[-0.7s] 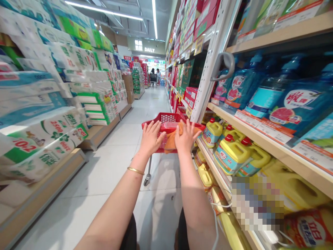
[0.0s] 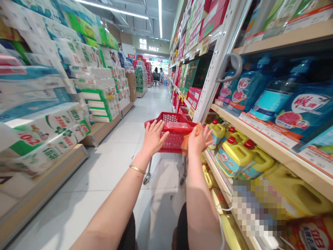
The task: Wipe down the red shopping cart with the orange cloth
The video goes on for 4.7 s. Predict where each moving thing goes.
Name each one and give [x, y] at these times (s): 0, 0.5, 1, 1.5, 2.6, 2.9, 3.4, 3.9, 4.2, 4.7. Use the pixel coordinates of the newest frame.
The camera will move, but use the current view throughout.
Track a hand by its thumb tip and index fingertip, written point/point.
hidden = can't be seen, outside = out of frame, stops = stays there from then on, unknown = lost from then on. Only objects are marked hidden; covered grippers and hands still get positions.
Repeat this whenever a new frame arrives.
orange cloth: [193, 139] [187, 139] [179, 137] [174, 138] [173, 138] [192, 135] [197, 135] [193, 139] [173, 139] [171, 140]
right hand: [195, 128]/[198, 124] [193, 127]/[195, 123] [183, 128]/[185, 122] [175, 129]/[176, 122] [175, 130]/[176, 123] [179, 130]/[181, 122] [189, 128]/[192, 122] [194, 128]/[197, 124] [174, 129]/[175, 123] [169, 131]/[169, 124]

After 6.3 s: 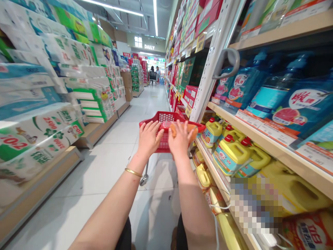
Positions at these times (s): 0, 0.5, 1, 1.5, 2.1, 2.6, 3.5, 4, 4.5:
orange cloth: [184, 131] [193, 132] [193, 133] [186, 139] [194, 131] [191, 136] [169, 139] [170, 138] [184, 132]
left hand: [162, 130]/[162, 123] [158, 127]/[159, 121] [154, 126]/[155, 126] [152, 126]/[153, 122] [157, 128]/[158, 122] stops
right hand: [172, 130]/[173, 123] [184, 128]/[186, 123] [189, 128]/[192, 123] [191, 127]/[195, 123] [186, 127]/[188, 122] [191, 128]/[194, 122] [168, 129]/[169, 122] [165, 130]/[165, 122] [170, 129]/[171, 122]

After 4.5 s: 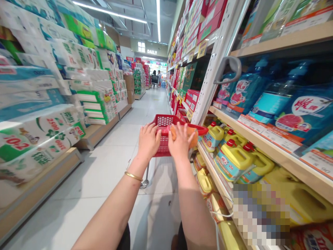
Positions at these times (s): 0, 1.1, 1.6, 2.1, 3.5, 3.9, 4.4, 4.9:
orange cloth: [186, 135] [190, 137] [193, 137] [189, 143] [171, 140] [195, 135] [193, 141] [186, 143]
right hand: [172, 133]/[173, 125] [178, 132]/[179, 125] [187, 131]/[189, 125] [194, 130]/[196, 126] [164, 135]/[164, 127] [187, 131]/[189, 126] [192, 131]/[194, 126] [192, 131]/[194, 126]

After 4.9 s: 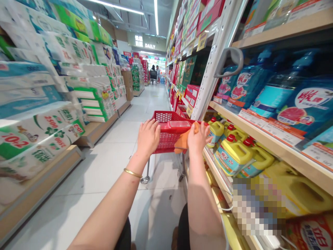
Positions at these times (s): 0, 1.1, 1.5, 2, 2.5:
red shopping cart: [169, 133] [168, 132] [168, 132] [166, 133] [160, 131]
orange cloth: [186, 138] [181, 137] [167, 139] [182, 136] [176, 137]
left hand: [159, 126]/[159, 122] [159, 127]/[159, 122] [157, 125]/[158, 123] [150, 121]/[153, 130] [166, 127]/[167, 118]
right hand: [192, 126]/[194, 121] [187, 125]/[189, 121] [164, 131]/[163, 123] [184, 126]/[186, 120] [170, 130]/[167, 126]

